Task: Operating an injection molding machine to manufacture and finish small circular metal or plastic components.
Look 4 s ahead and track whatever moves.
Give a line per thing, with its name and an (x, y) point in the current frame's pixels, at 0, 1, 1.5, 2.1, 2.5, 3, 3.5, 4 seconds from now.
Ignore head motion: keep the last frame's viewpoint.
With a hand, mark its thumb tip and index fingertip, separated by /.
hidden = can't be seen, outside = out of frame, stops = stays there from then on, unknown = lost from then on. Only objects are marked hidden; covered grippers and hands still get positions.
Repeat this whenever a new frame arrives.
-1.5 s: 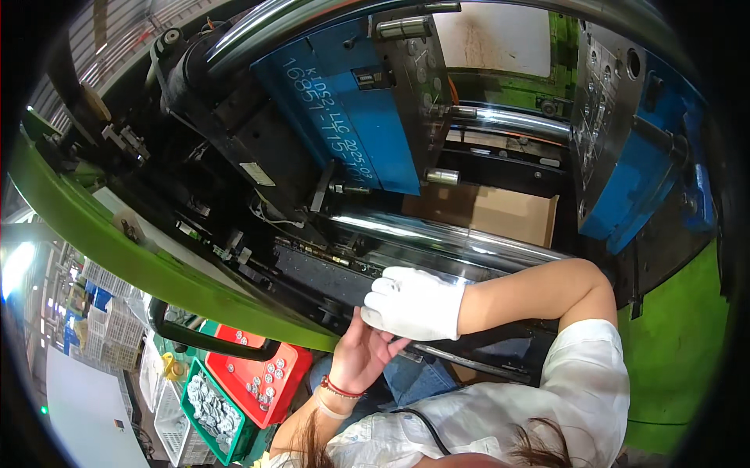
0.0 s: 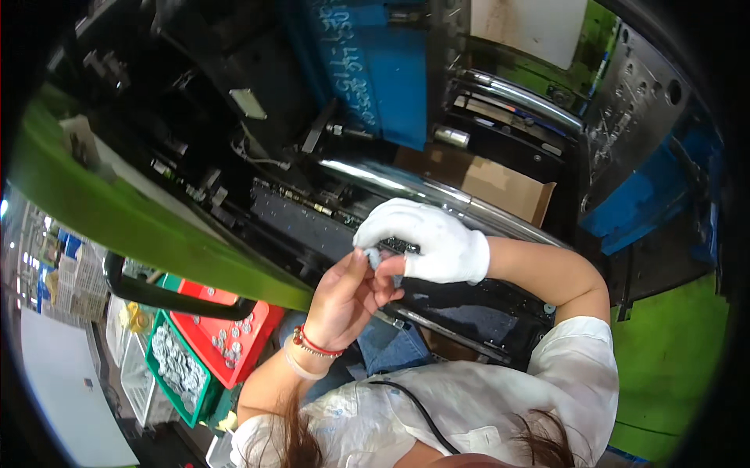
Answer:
perforated metal disc: (373, 257) (469, 1) (469, 3) (466, 1) hidden hidden hidden hidden
left hand: (354, 250)/(382, 256) (135, 311)/(151, 277) (140, 308)/(178, 288) (141, 307)/(179, 288) (143, 311)/(181, 286) (143, 306)/(180, 288) (151, 297)/(177, 274) (181, 269)/(172, 257)
right hand: (386, 272)/(366, 243) (464, 6)/outside (464, 5)/outside outside outside (461, 6)/outside (470, 30)/(482, 12) (459, 89)/(463, 58)

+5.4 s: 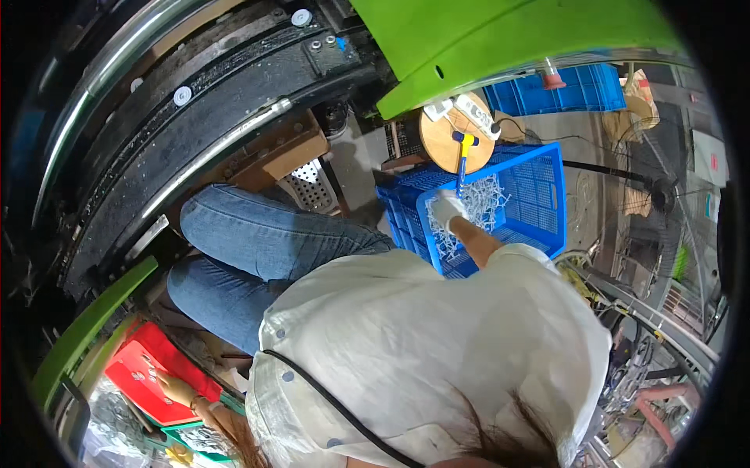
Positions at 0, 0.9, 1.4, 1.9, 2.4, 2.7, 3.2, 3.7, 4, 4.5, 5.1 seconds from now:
perforated metal disc: hidden hidden hidden hidden hidden (220, 432) (184, 361) (143, 274) (134, 289) (132, 313) (136, 273)
perforated metal disc: hidden hidden hidden hidden hidden hidden (192, 378) (163, 304) (166, 315) (154, 321) (167, 290)
left hand: (162, 373)/(152, 369) (192, 415)/(189, 419) (223, 411)/(220, 416) (222, 418)/(228, 418) (222, 416)/(224, 417) (222, 430)/(218, 426) (182, 377)/(183, 373) (145, 298)/(150, 280) (134, 301)/(150, 288) (119, 308)/(139, 299) (143, 285)/(150, 267)
right hand: (438, 204)/(436, 199) (364, 144)/(361, 136) (369, 136)/(366, 130) (372, 137)/(368, 131) (374, 139)/(368, 133) (376, 139)/(369, 133) (249, 219)/(237, 210) (149, 273)/(146, 258) (139, 308)/(107, 266) (114, 302)/(94, 285) (126, 271)/(119, 261)

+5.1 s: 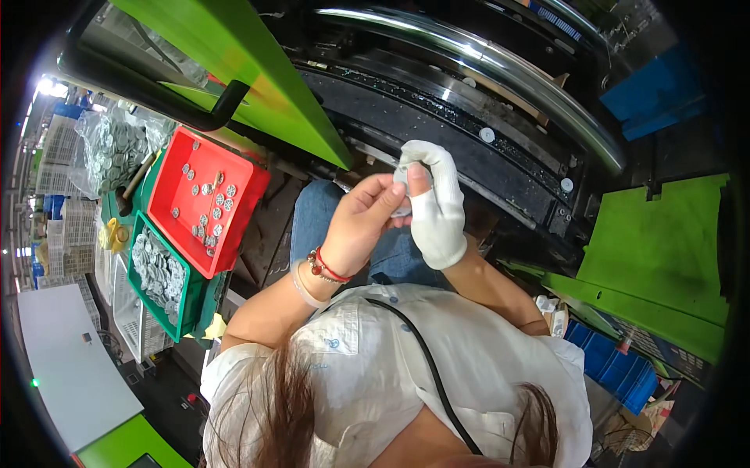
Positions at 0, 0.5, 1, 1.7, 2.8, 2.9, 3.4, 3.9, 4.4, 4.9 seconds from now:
perforated metal disc: (404, 177) (408, 166) (419, 175) outside outside outside outside outside hidden hidden
perforated metal disc: (400, 211) (393, 198) (398, 210) (382, 217) (382, 195) (381, 196) (379, 197) (371, 199) (403, 140) (389, 63)
left hand: (397, 186)/(407, 186) (393, 177)/(401, 175) (396, 174)/(409, 188) (377, 193)/(392, 200) (385, 178)/(394, 183) (384, 179)/(393, 184) (383, 178)/(393, 185) (374, 180)/(385, 185) (399, 138)/(410, 123) (398, 67)/(361, 29)
right hand: (411, 169)/(408, 155) (426, 169)/(428, 152) (439, 201)/(416, 151) outside outside outside outside outside outside (409, 49)/(409, 58)

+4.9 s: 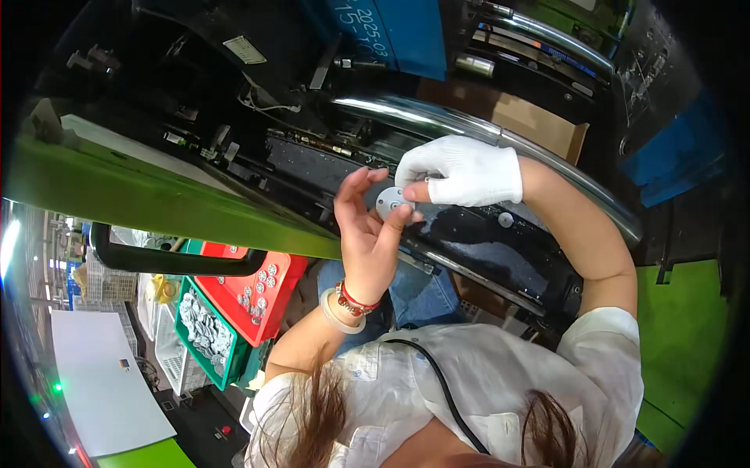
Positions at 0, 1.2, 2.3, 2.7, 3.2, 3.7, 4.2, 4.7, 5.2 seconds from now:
perforated metal disc: (394, 205) (400, 194) (434, 145) (501, 10) (483, 5) (481, 2) (474, 4) (470, 3) hidden
left hand: (402, 206)/(365, 166) (388, 196)/(405, 190) (367, 229)/(374, 204) (148, 284)/(126, 262) (172, 241)/(165, 226) (171, 242)/(165, 230) (173, 242)/(162, 230) (171, 241)/(163, 229) (167, 223)/(160, 206)
right hand: (409, 194)/(414, 190) (414, 224)/(391, 173) (453, 174)/(423, 115) (495, 15)/(502, 4) (474, 7)/outside (476, 6)/outside (473, 4)/outside (477, 3)/outside (485, 44)/(484, 41)

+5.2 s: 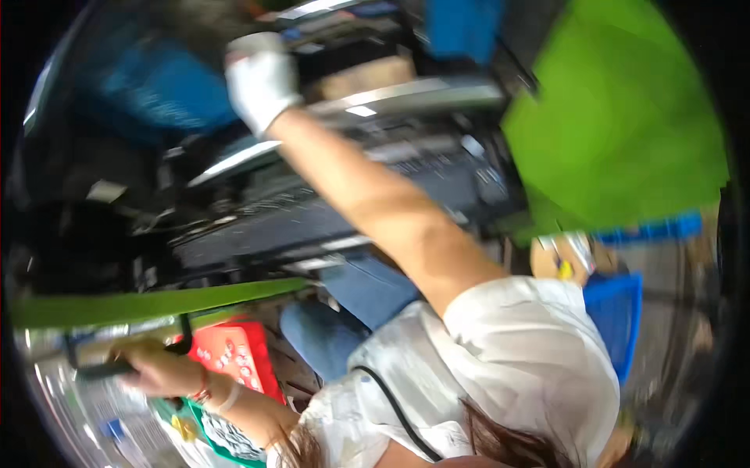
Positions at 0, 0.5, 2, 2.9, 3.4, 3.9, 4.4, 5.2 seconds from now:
yellow and blue mallet: (567, 275) (567, 275) (354, 176) outside (220, 23) (223, 21) (232, 16) outside
left hand: (121, 347)/(111, 339) (114, 328)/(102, 329) (126, 331)/(125, 334) (127, 342)/(122, 340) stops
right hand: (246, 63)/(246, 61) (527, 308)/(531, 303) (406, 252)/(392, 262) (265, 10)/(242, 46) (236, 29)/(223, 70) (234, 35)/(226, 71) (245, 28)/(235, 60) (252, 9)/(234, 36)

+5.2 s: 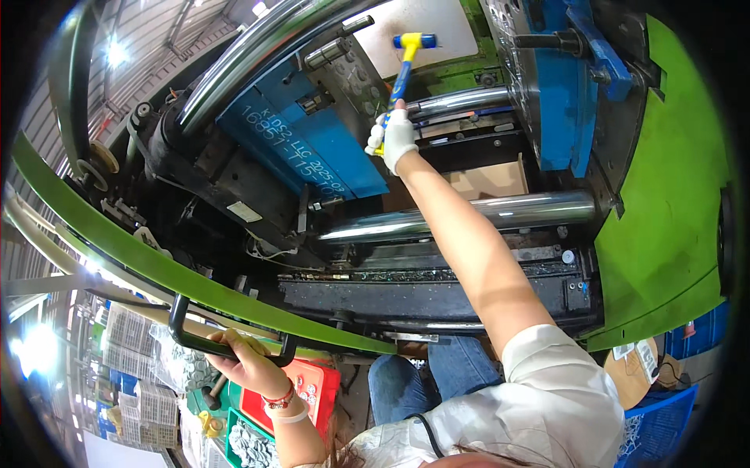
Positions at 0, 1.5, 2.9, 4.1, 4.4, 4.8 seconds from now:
yellow and blue mallet: (400, 85) (372, 81) (384, 89) (436, 111) (402, 111) (406, 119)
right hand: (397, 102)/(382, 124) (383, 92)/(375, 119) (393, 98)/(377, 120) (428, 126)/(402, 146) (411, 127)/(392, 153) (414, 130)/(397, 155)

